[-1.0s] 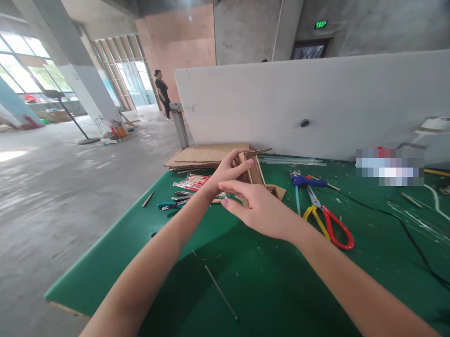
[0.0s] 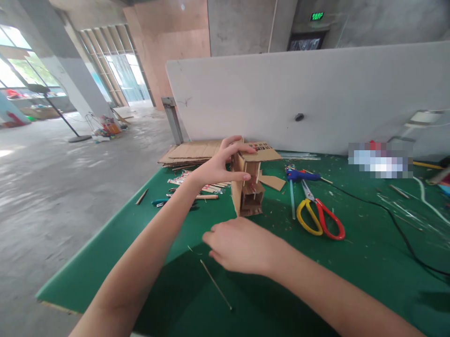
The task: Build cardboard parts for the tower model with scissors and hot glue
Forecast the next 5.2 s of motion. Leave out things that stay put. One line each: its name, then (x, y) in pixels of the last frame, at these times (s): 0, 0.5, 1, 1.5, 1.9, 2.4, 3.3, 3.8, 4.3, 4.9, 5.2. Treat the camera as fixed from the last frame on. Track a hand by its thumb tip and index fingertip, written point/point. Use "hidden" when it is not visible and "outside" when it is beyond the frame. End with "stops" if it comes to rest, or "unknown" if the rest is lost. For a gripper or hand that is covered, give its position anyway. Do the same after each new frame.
large notched cardboard piece: (273, 183) (273, 183) (273, 183) (273, 183) (273, 183) (273, 183) (273, 183) (273, 183) (273, 183) (266, 186) (272, 171)
left hand: (248, 178)/(255, 153) (247, 175)/(257, 152) (244, 175)/(254, 152) (231, 164)/(247, 154) (230, 165)/(246, 156) (228, 166)/(245, 155) (230, 155)/(228, 152) (229, 161)/(233, 154) (239, 171)/(233, 155) (237, 167)/(242, 155) (269, 179)/(243, 157)
right hand: (215, 249)/(219, 248) (159, 317)/(173, 293) (170, 314)/(181, 315) (268, 205)/(263, 194) (272, 202)/(270, 207) (270, 200)/(268, 205) (269, 197)/(265, 201) (424, 49)/(416, 55) (299, 183)/(279, 173) (266, 190)/(272, 184) (275, 178)/(279, 163)

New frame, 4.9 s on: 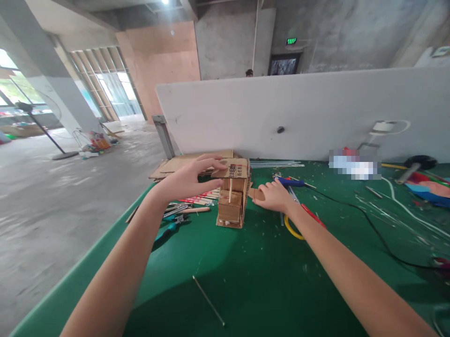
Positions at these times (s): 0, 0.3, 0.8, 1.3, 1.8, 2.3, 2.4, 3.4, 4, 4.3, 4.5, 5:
cardboard tower model: (233, 192) (233, 192) (235, 190) (251, 182) (244, 170) (249, 174) (249, 173) (252, 165) stops
large notched cardboard piece: (255, 195) (259, 181) (274, 157) (297, 142) (295, 137) (279, 151) (277, 152) (237, 197) (233, 208) (234, 208) (241, 210) (261, 199)
left hand: (221, 182)/(226, 170) (250, 191)/(227, 172) (242, 183)/(236, 162) (254, 177)/(251, 159) (243, 165)/(240, 151) (252, 165)/(253, 148) (252, 166)/(252, 148) (234, 202)/(234, 195) (236, 210)/(237, 213) (236, 208)/(239, 211) (242, 208)/(248, 208) (258, 192)/(267, 193)
right hand: (254, 199)/(260, 193) (262, 187)/(265, 173) (292, 165)/(288, 152) (315, 153)/(315, 139) (311, 154)/(312, 144) (303, 161)/(298, 148) (301, 162)/(296, 150) (290, 169)/(285, 166) (293, 187)/(288, 180) (296, 203)/(301, 207) (299, 216)/(305, 217) (289, 211)/(295, 220)

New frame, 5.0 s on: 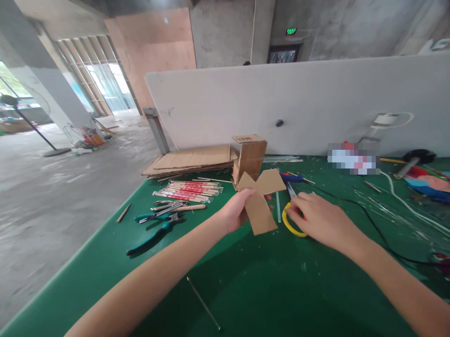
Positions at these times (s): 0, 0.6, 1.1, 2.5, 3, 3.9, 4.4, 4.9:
large notched cardboard piece: (259, 197) (223, 164) (226, 175) (216, 168) (203, 165) (202, 167) (218, 176) (222, 181)
scissors with red and yellow handles: (296, 210) (296, 210) (297, 212) (274, 209) (260, 211) (276, 211) (255, 218) (263, 215)
left hand: (255, 189)/(265, 190) (223, 162)/(226, 158) (227, 176)/(229, 170) (203, 155)/(208, 159) (183, 157)/(188, 160) (189, 163)/(186, 168) (205, 168)/(204, 169) (206, 175)/(206, 176)
right hand: (287, 209)/(294, 218) (251, 195)/(250, 194) (299, 219)/(299, 207) (245, 225)/(256, 227) (247, 221)/(249, 221) (267, 211)/(270, 211) (241, 221)/(248, 223) (252, 214)/(253, 218)

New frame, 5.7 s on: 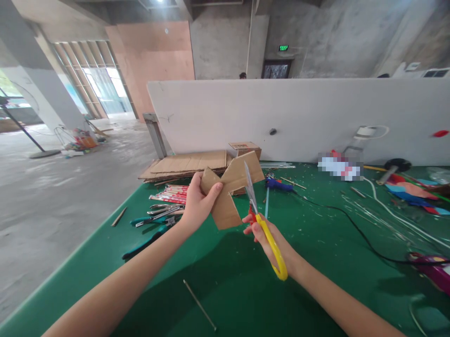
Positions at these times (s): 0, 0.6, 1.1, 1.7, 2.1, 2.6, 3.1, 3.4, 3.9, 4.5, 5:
large notched cardboard piece: (229, 189) (228, 190) (228, 192) (226, 196) (227, 203) (225, 232) (217, 232) (211, 232) (219, 217) (210, 229) (199, 242)
small cardboard rectangle: hidden hidden hidden hidden hidden (245, 198) (237, 201) stops
scissors with red and yellow handles: (260, 219) (259, 218) (260, 218) (258, 221) (259, 223) (263, 246) (264, 237) (283, 212) (297, 210) stops
left hand: (220, 182)/(212, 179) (221, 182)/(215, 183) (222, 185)/(214, 182) (221, 187)/(214, 187) (221, 190)/(214, 192) (219, 208)/(217, 211) (214, 207)/(212, 210) (220, 212)/(215, 213) (209, 199)/(216, 196) (231, 219)/(230, 206) (238, 216)/(241, 205)
right hand: (251, 221)/(246, 225) (252, 223)/(251, 236) (251, 222)/(248, 230) (250, 229)/(248, 238) (249, 224)/(254, 243) (251, 244)/(268, 269) (250, 241)/(277, 261) (279, 217)/(293, 227) (300, 217)/(304, 214) (220, 306)/(207, 306) outside

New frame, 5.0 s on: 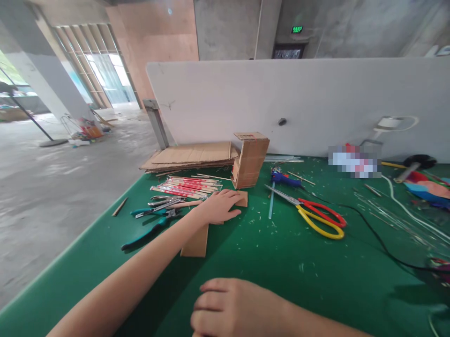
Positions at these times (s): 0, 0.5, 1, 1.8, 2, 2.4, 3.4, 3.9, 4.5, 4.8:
small cardboard rectangle: (243, 198) (244, 212) (243, 214) (243, 218) (243, 219) (243, 219) (229, 184) (235, 189) (232, 192) (235, 195)
thin metal rod: (198, 300) (198, 300) (198, 300) (198, 300) (198, 300) (198, 300) (198, 300) (231, 247) (257, 204) (249, 206)
left hand: (241, 210)/(245, 199) (248, 229)/(247, 205) (243, 225)/(247, 198) (244, 224)/(243, 216) (244, 225)/(242, 217) (244, 224)/(243, 216) (229, 183)/(223, 184) (239, 190)/(234, 188) (238, 197)/(240, 186) (241, 203)/(245, 191)
right hand: outside (263, 165)/(270, 188) (248, 187)/(257, 202) (247, 190)/(255, 204) (245, 192)/(253, 205) (243, 195)/(251, 208) (274, 192)/(270, 188) (253, 205)/(244, 200) (261, 210)/(257, 207) (257, 213)/(247, 206)

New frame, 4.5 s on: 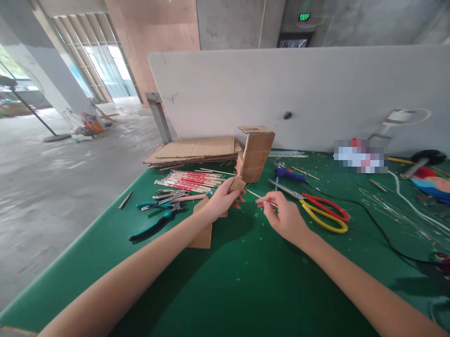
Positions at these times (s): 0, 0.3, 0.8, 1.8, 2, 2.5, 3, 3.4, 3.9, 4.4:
small cardboard rectangle: (238, 185) (240, 189) (243, 192) (242, 193) (245, 192) (243, 192) (246, 192) (244, 188) (243, 193) (245, 190)
thin metal rod: (262, 198) (254, 200) (252, 199) (251, 199) (252, 202) (251, 199) (253, 202) (252, 196) (253, 201) (252, 202)
left hand: (242, 191)/(244, 181) (245, 197)/(249, 185) (244, 197)/(247, 199) (242, 200)/(245, 200) (243, 201)/(246, 199) (246, 192)/(245, 200) (249, 197)/(247, 204) (247, 190)/(244, 197) (249, 200)/(252, 199) (250, 188)/(251, 196)
right hand: (265, 204)/(261, 201) (262, 207)/(252, 200) (258, 205)/(252, 200) (254, 202)/(248, 208) (255, 200)/(251, 205) (258, 204)/(261, 211) (257, 202)/(255, 207) (254, 201)/(251, 204) (255, 206)/(250, 194) (254, 203)/(252, 214)

